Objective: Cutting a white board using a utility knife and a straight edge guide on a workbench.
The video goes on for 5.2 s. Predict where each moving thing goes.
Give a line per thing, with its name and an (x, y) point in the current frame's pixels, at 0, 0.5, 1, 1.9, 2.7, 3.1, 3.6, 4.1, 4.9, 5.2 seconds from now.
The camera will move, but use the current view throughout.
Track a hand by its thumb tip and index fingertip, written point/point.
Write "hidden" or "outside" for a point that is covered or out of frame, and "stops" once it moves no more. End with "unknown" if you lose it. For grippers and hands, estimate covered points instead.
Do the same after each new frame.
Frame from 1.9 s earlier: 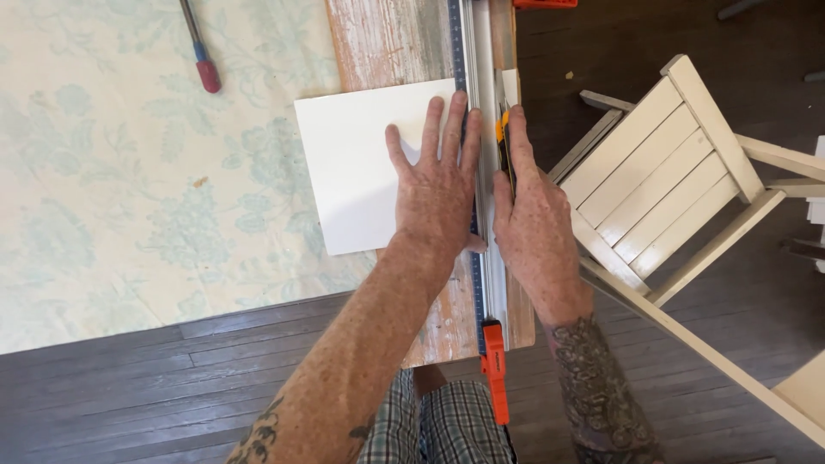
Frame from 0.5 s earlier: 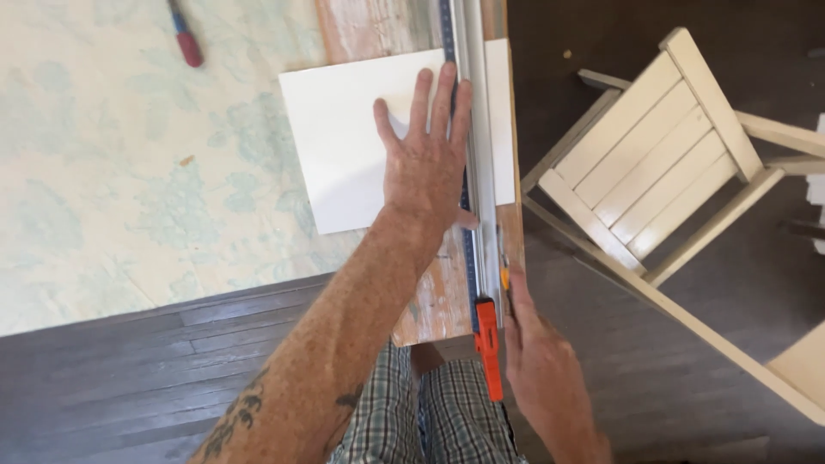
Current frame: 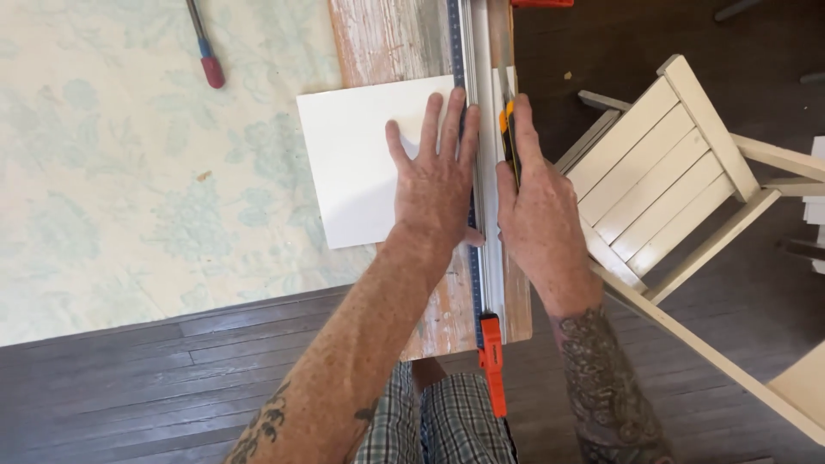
yellow and black utility knife: (509, 135) (497, 129) (503, 198) (542, 203) (499, 147) (504, 217) (510, 319) (508, 153) (494, 171) (499, 210)
right hand: (500, 167)/(527, 94) (494, 167)/(512, 96) (501, 229)/(516, 161) (528, 238)/(553, 168) (498, 180)/(511, 109) (505, 248)/(517, 182) (507, 336)/(520, 279) (505, 186)/(531, 114) (497, 203)/(506, 134) (498, 242)/(511, 178)

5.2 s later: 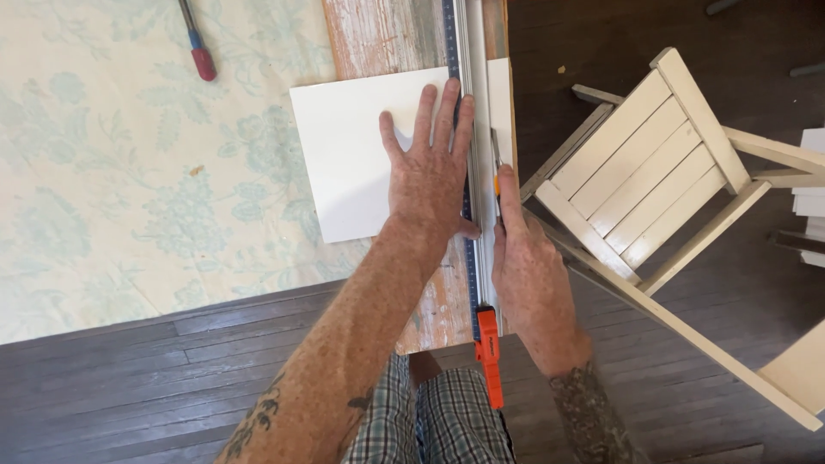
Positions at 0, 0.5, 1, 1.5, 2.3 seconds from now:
yellow and black utility knife: (498, 197) (508, 292) (417, 297) (237, 180) (228, 197)
orange spring clamp: (489, 354) (489, 354) (480, 348) (474, 344) (518, 375)
left hand: (478, 239)/(469, 99) (478, 243)/(468, 101) (448, 291)/(444, 258) (290, 190)/(231, 157) (509, 346)/(466, 235)
right hand: (496, 231)/(508, 167) (509, 324)/(513, 268) (469, 355)/(481, 301) (466, 365)/(472, 358) (469, 405)/(487, 345)

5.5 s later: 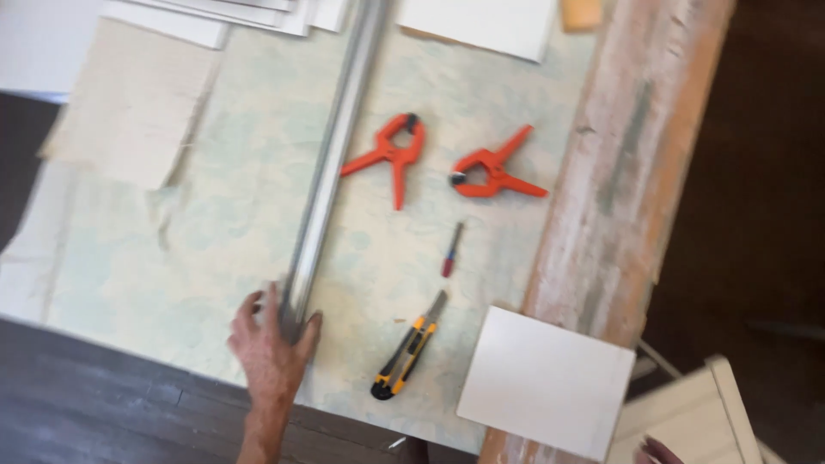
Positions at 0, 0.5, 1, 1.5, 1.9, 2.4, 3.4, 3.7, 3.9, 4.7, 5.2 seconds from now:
yellow and black utility knife: (407, 351) (407, 351) (407, 351) (407, 351) (407, 351) (414, 344) (598, 459) (593, 452) (590, 452) outside (652, 405)
white board: (547, 383) (550, 380) (566, 376) (568, 380) (579, 382) (551, 364) (543, 346) (545, 346) (544, 346) (544, 346) (527, 371)
long metal straight edge: (338, 142) (437, 333) stops
left hand: (318, 319)/(274, 286) (539, 410)/(537, 356) (609, 424)/(625, 365) (606, 424)/(621, 365) (616, 425)/(631, 367) (447, 364)/(436, 329) (555, 446)/(588, 402) (567, 449)/(591, 404) (567, 448)/(591, 403) (575, 448)/(598, 404) outside/(577, 431)
right hand: (631, 450)/(645, 439) (614, 393)/(622, 382) (663, 375)/(624, 375) (669, 368)/(631, 391) (662, 355)/(653, 350) (620, 408)/(626, 414) outside/(621, 450) outside/(611, 441) outside/(609, 441) outside (629, 412)/(657, 399)

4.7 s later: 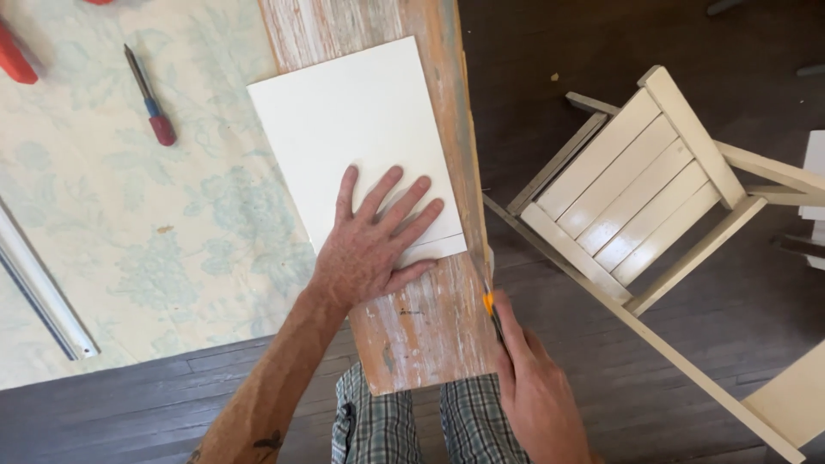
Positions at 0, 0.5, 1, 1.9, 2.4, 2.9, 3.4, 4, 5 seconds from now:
yellow and black utility knife: (492, 314) (529, 167) (487, 167) (440, 149) (458, 226) (551, 321) (556, 159) (519, 166) (502, 152)
white board: (362, 162) (363, 205) (374, 193) (373, 183) (369, 182) (361, 177) (405, 186) (414, 184) (411, 181)
left hand: (437, 264)/(442, 202) (438, 300)/(441, 243) (438, 290)/(445, 222) (441, 280)/(442, 202) (441, 277)/(440, 200) (469, 222)/(420, 158) (480, 214)/(470, 140) (487, 207)/(488, 129) (486, 203)/(481, 123)
right hand: (495, 352)/(499, 295) (493, 190)/(534, 157) (476, 188)/(500, 141) (445, 174)/(449, 106) (461, 248)/(467, 185) (530, 343)/(557, 283) (510, 190)/(556, 160) (511, 202)/(534, 145) (503, 188)/(516, 123)

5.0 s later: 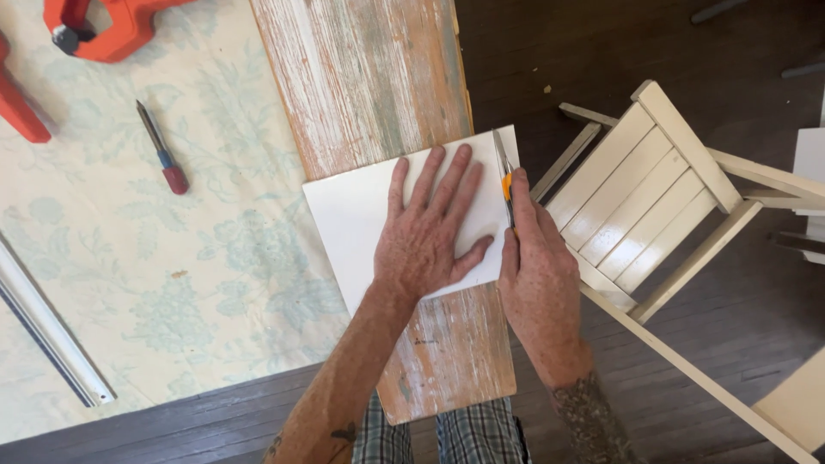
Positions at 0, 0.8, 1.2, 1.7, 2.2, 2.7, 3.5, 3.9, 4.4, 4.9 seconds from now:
yellow and black utility knife: (509, 200) (510, 215) (523, 273) (564, 374) (514, 206) (508, 198) (506, 199) (509, 230) (526, 298) (544, 383)
left hand: (492, 238)/(485, 163) (496, 228)/(476, 153) (495, 228)/(475, 154) (494, 230)/(473, 154) (487, 231)/(505, 186) (485, 227)/(505, 184) (489, 221)/(473, 156) stops
right hand: (511, 229)/(520, 169) (513, 254)/(519, 191) (523, 309)/(532, 249) (562, 395)/(562, 343) (514, 238)/(527, 182) (511, 233)/(520, 177) (508, 235)/(513, 173) (510, 266)/(516, 207) (524, 338)/(529, 282) (550, 377)/(556, 328)

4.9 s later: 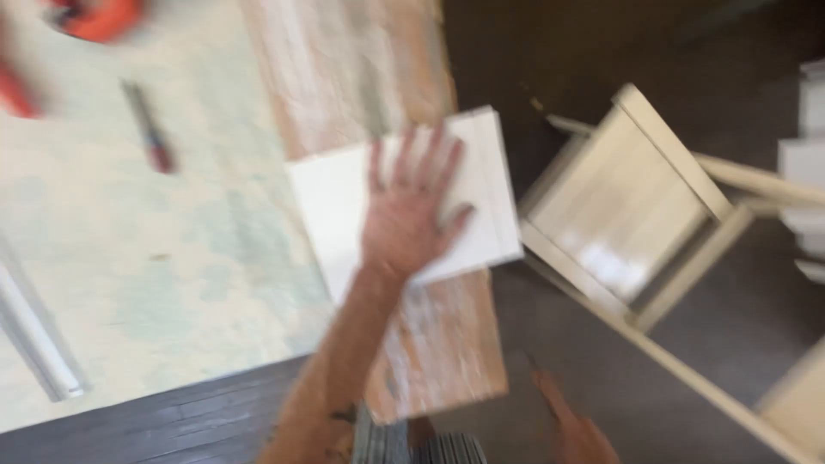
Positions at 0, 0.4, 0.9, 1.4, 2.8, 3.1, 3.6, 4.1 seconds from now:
yellow and black utility knife: (541, 384) (523, 233) (495, 173) (495, 172) (589, 368) (551, 184) (536, 170) (531, 120)
left hand: (479, 205)/(466, 138) (478, 213)/(487, 165) (471, 205)/(493, 166) (473, 206)/(492, 164) (477, 203)/(466, 139) stops
right hand: (548, 378)/(553, 326) (517, 267)/(534, 214) (496, 210)/(506, 148) (497, 210)/(506, 146) (578, 388)/(596, 334) (520, 211)/(523, 205) (496, 202)/(487, 185) (488, 147)/(483, 143)

